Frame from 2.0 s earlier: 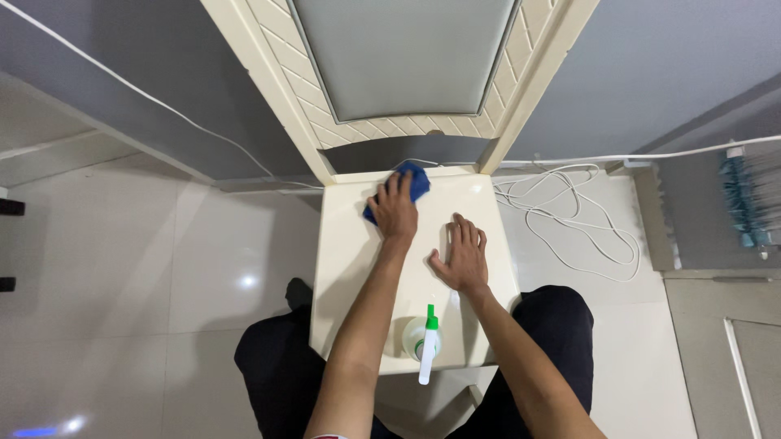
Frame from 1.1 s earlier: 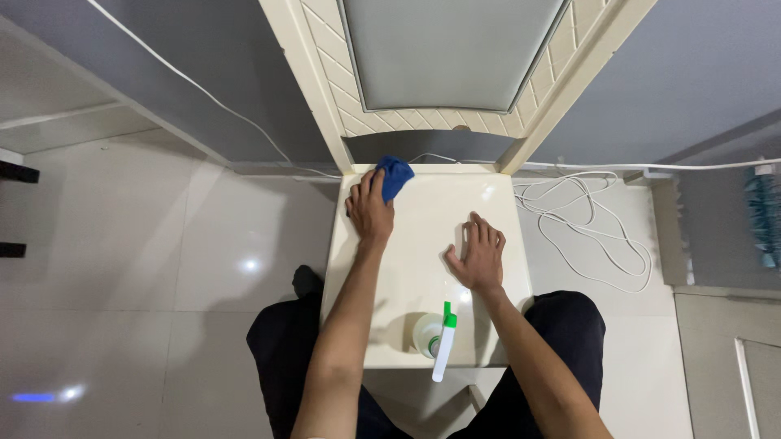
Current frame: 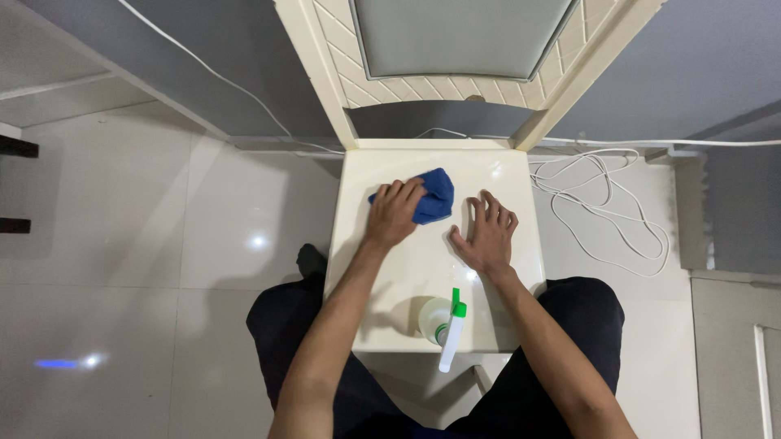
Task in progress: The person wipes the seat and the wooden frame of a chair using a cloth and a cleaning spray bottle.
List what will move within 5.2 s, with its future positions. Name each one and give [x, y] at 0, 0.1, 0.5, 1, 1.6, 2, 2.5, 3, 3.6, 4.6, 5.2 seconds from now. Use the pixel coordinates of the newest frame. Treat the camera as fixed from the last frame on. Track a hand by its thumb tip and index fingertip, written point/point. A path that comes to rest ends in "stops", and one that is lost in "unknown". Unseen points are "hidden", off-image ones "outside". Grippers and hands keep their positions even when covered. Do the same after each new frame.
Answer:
blue cloth: [423, 196] [385, 174] [350, 166] [338, 175] [380, 193] [328, 171] [358, 166] [358, 171] [355, 178] [360, 163] [365, 162]
left hand: [411, 206]/[418, 185] [380, 195]/[376, 166] [358, 183]/[341, 159] [343, 183]/[332, 172] [371, 206]/[374, 174] [339, 181]/[325, 177] [368, 191]/[347, 158] [369, 193]/[351, 157] [359, 205]/[342, 173] [355, 189]/[349, 154] [368, 188]/[353, 151]

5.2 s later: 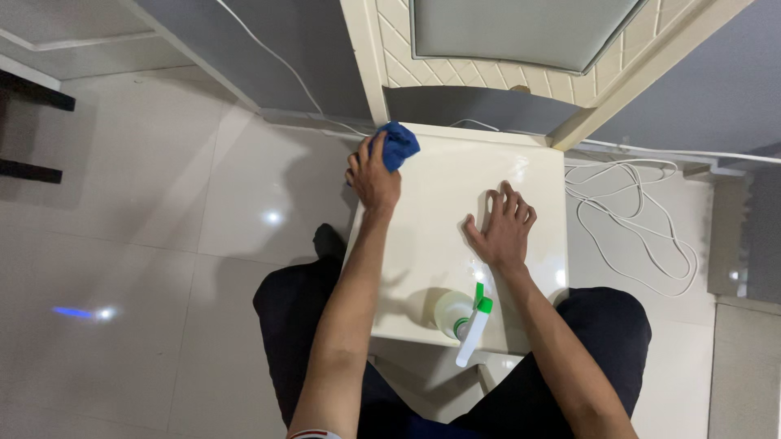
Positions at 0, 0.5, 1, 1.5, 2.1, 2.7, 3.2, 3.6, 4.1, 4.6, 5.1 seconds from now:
blue cloth: [394, 146] [395, 145] [385, 147] [364, 161] [427, 157] [458, 187] [463, 181] [443, 146] [469, 148] [487, 153] [502, 153]
left hand: [394, 173]/[383, 133] [398, 168]/[383, 134] [388, 165]/[377, 135] [372, 175]/[354, 159] [426, 185]/[438, 144] [448, 205]/[471, 172] [466, 202]/[472, 167] [447, 170]/[450, 132] [470, 174]/[476, 134] [475, 177]/[490, 138] [497, 180]/[512, 140]
right hand: [469, 221]/[492, 193] [470, 220]/[493, 193] [470, 218]/[495, 192] [470, 219]/[495, 193] [471, 221]/[496, 193] [469, 220]/[497, 194] [472, 223]/[500, 192] [492, 246]/[506, 217] [508, 228]/[515, 224] [513, 227]/[520, 231] [530, 220]/[537, 213]

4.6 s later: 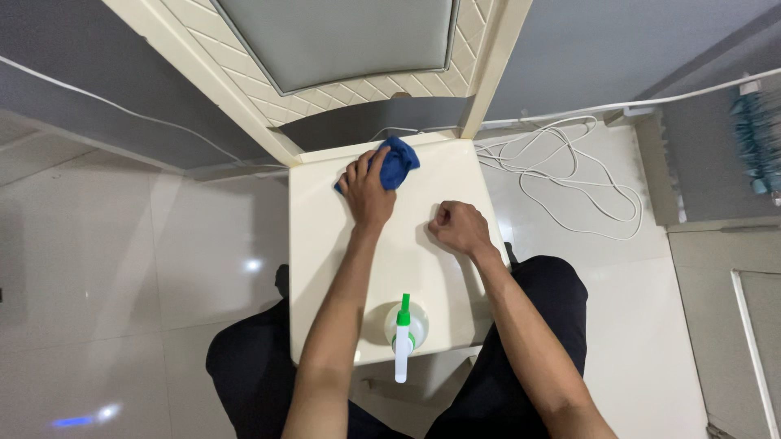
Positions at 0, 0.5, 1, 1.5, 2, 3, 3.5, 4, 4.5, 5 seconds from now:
blue cloth: [392, 165] [405, 161] [419, 202] [427, 181] [436, 176] [470, 159] [452, 157] [458, 156] [438, 160] [439, 172]
left hand: [389, 189]/[389, 151] [410, 187]/[408, 146] [402, 220]/[392, 187] [405, 227]/[393, 203] [404, 225]/[391, 202] stops
right hand: [435, 225]/[443, 227] [448, 215]/[453, 207] [430, 221]/[412, 188] [447, 197]/[431, 170] [459, 195]/[443, 169] [467, 173]/[479, 152] [464, 182]/[462, 145] [462, 169]/[470, 143] [460, 177]/[443, 147] [459, 194]/[445, 163]

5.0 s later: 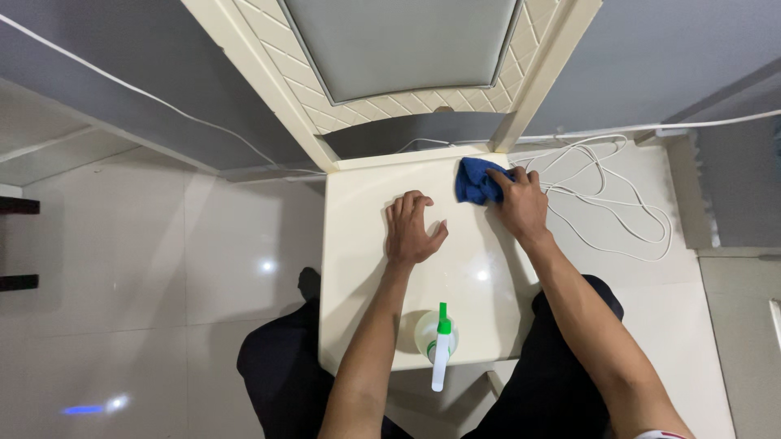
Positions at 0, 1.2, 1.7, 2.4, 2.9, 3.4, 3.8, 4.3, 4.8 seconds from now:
blue cloth: [481, 180] [453, 196] [455, 203] [470, 190] [446, 206] [438, 207] [439, 213] [476, 194] [457, 203]
left hand: [443, 226]/[430, 205] [441, 225]/[423, 197] [435, 224]/[420, 197] stops
right hand: [500, 203]/[488, 171] [475, 207]/[458, 182] [484, 212]/[461, 190] [491, 207]/[475, 178] [473, 220]/[451, 191] [467, 219]/[445, 193] [467, 224]/[440, 203] [503, 207]/[487, 177] [480, 215]/[464, 189]

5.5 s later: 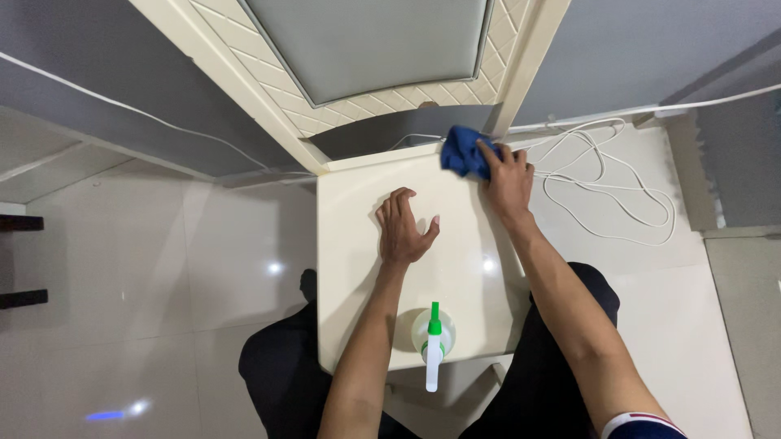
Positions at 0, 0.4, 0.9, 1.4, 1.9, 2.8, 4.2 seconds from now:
blue cloth: [467, 152] [434, 193] [434, 195] [428, 187] [416, 200] [418, 192] [412, 209]
left hand: [436, 220]/[414, 192] [435, 220]/[407, 189] [439, 222]/[410, 189] [440, 220]/[409, 189] [447, 238]/[436, 193] [401, 205]/[425, 176] [405, 225]/[412, 193]
right hand: [486, 180]/[476, 143] [465, 203]/[441, 177] [464, 207]/[437, 180] [453, 194]/[432, 169] [449, 226]/[431, 192] [448, 228]/[458, 175] [435, 226]/[450, 180]

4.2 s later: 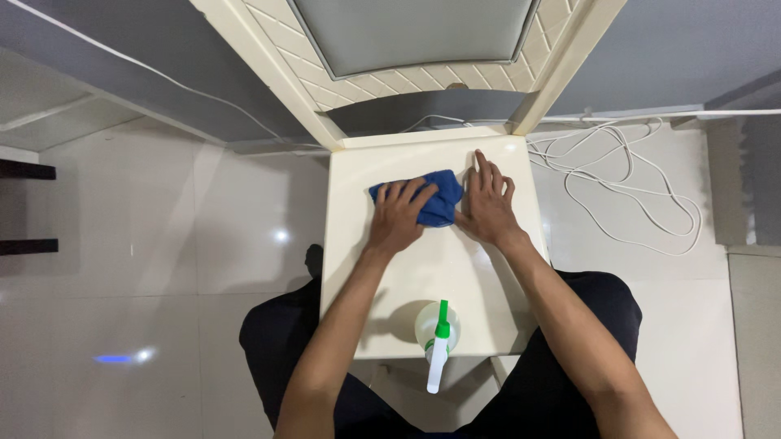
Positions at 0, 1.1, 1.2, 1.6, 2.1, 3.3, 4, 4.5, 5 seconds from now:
blue cloth: [427, 198] [327, 173] [342, 174] [351, 178] [372, 236] [396, 221] [407, 210] [403, 236] [403, 236]
spray bottle with green and white nozzle: [438, 335] [438, 335] [438, 335] [438, 335] [438, 335] [437, 324] [446, 341] [434, 358] [430, 371]
left hand: [418, 212]/[429, 181] [340, 189]/[318, 169] [353, 199]/[334, 173] [356, 203]/[339, 173] [383, 237]/[366, 213] [391, 219]/[391, 202] [404, 201]/[372, 191] [396, 274]/[418, 253] [403, 293]/[423, 292]
right hand: [449, 217]/[469, 170] [438, 214]/[448, 179] [438, 214]/[448, 178] [448, 213]/[444, 182] [467, 313]/[444, 232] [431, 286]/[434, 244] [421, 297]/[423, 272] [409, 294]/[414, 272] [410, 304]/[414, 284]

